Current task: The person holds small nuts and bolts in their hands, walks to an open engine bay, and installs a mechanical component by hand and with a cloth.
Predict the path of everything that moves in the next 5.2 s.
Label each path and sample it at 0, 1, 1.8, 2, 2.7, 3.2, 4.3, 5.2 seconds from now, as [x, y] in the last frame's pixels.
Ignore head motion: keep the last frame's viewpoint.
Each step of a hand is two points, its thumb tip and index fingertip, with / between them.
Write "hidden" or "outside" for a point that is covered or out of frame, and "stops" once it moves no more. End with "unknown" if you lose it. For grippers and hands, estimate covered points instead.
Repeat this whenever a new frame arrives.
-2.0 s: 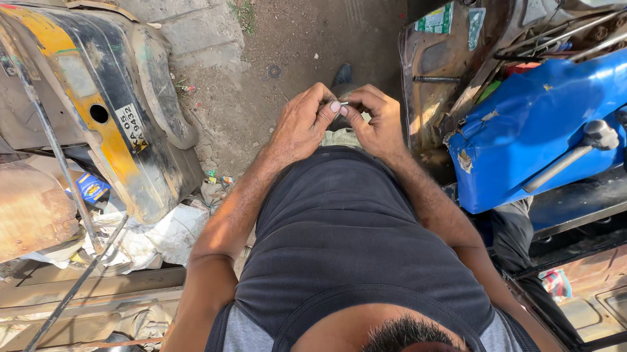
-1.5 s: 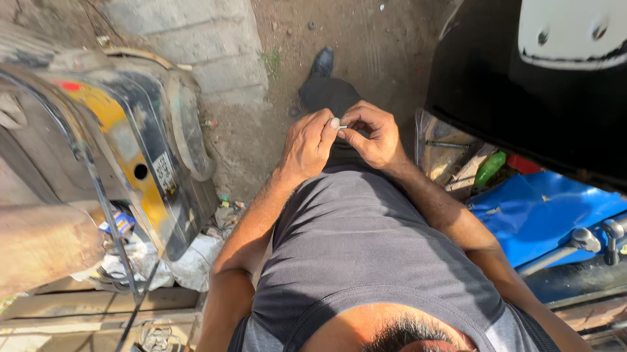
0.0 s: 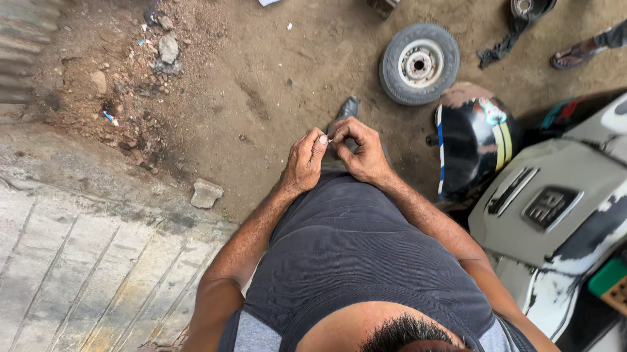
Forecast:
small metal bolts and nuts: [329, 141] outside outside hidden hidden hidden hidden hidden
left hand: [324, 135]/[322, 143] outside outside unknown
right hand: [334, 140]/[337, 138] outside outside unknown

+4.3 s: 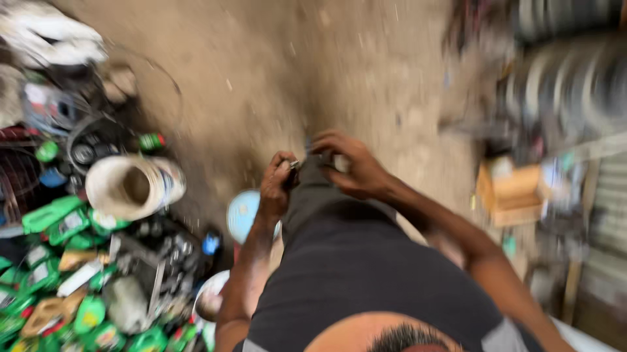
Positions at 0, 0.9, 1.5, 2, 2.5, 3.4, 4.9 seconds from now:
small metal bolts and nuts: [293, 165] outside hidden hidden outside outside outside
left hand: [287, 162]/[295, 162] outside unknown
right hand: [324, 168]/[314, 154] outside outside outside outside outside outside

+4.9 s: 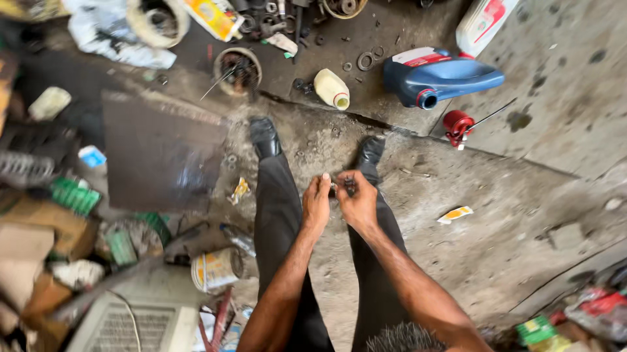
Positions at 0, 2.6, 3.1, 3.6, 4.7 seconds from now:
small metal bolts and nuts: [333, 185] [330, 132] [332, 128] [309, 99] [400, 102]
left hand: [324, 177]/[329, 186] [332, 126]/[331, 136] [333, 123]/[332, 132] [313, 98]/[315, 96] [408, 101]/[405, 107]

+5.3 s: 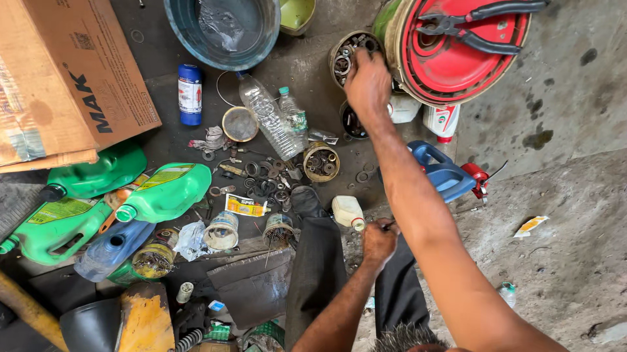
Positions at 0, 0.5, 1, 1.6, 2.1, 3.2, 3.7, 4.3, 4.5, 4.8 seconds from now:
left hand: [397, 225]/[394, 224] [403, 221]/[400, 224] [403, 224]/[402, 222] [404, 223]/[404, 224] [411, 224]/[405, 224] [410, 227]/[403, 226] [407, 223]/[403, 222] stops
right hand: [354, 68]/[357, 51] [356, 70]/[360, 57] [364, 84]/[369, 76] [367, 80]/[372, 67] [358, 109]/[363, 94] [343, 108]/[356, 74] [352, 88]/[351, 73] [357, 82]/[366, 69] [355, 81]/[354, 66] [347, 70]/[356, 57]

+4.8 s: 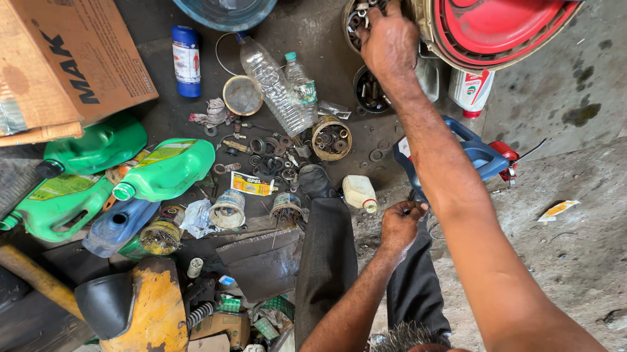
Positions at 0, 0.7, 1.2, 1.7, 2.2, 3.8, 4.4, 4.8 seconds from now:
small metal bolts and nuts: [409, 210] hidden hidden hidden [410, 210] hidden [414, 230] [416, 233]
left hand: [423, 207]/[423, 207] [425, 220]/[419, 214] [435, 225]/[423, 216] [430, 210]/[422, 209] [420, 207]/[418, 206] [416, 225]/[412, 226] [420, 227]/[418, 228] [420, 232]/[418, 232]
right hand: [361, 31]/[372, 14] [368, 44]/[379, 40] [388, 45]/[394, 42] [360, 25]/[367, 7] [375, 46]/[378, 43] unknown

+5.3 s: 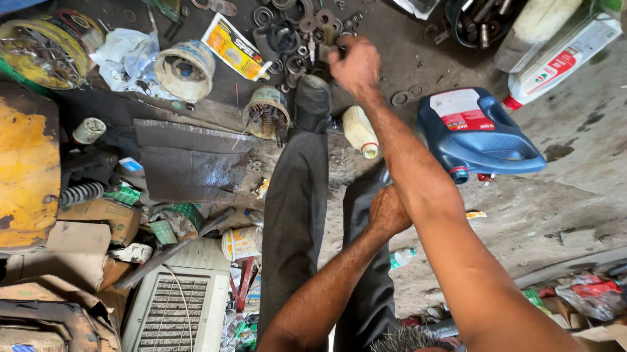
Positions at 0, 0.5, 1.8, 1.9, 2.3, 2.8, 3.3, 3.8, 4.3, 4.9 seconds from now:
left hand: [423, 199]/[408, 194] [425, 194]/[412, 189] outside outside outside outside outside outside outside outside

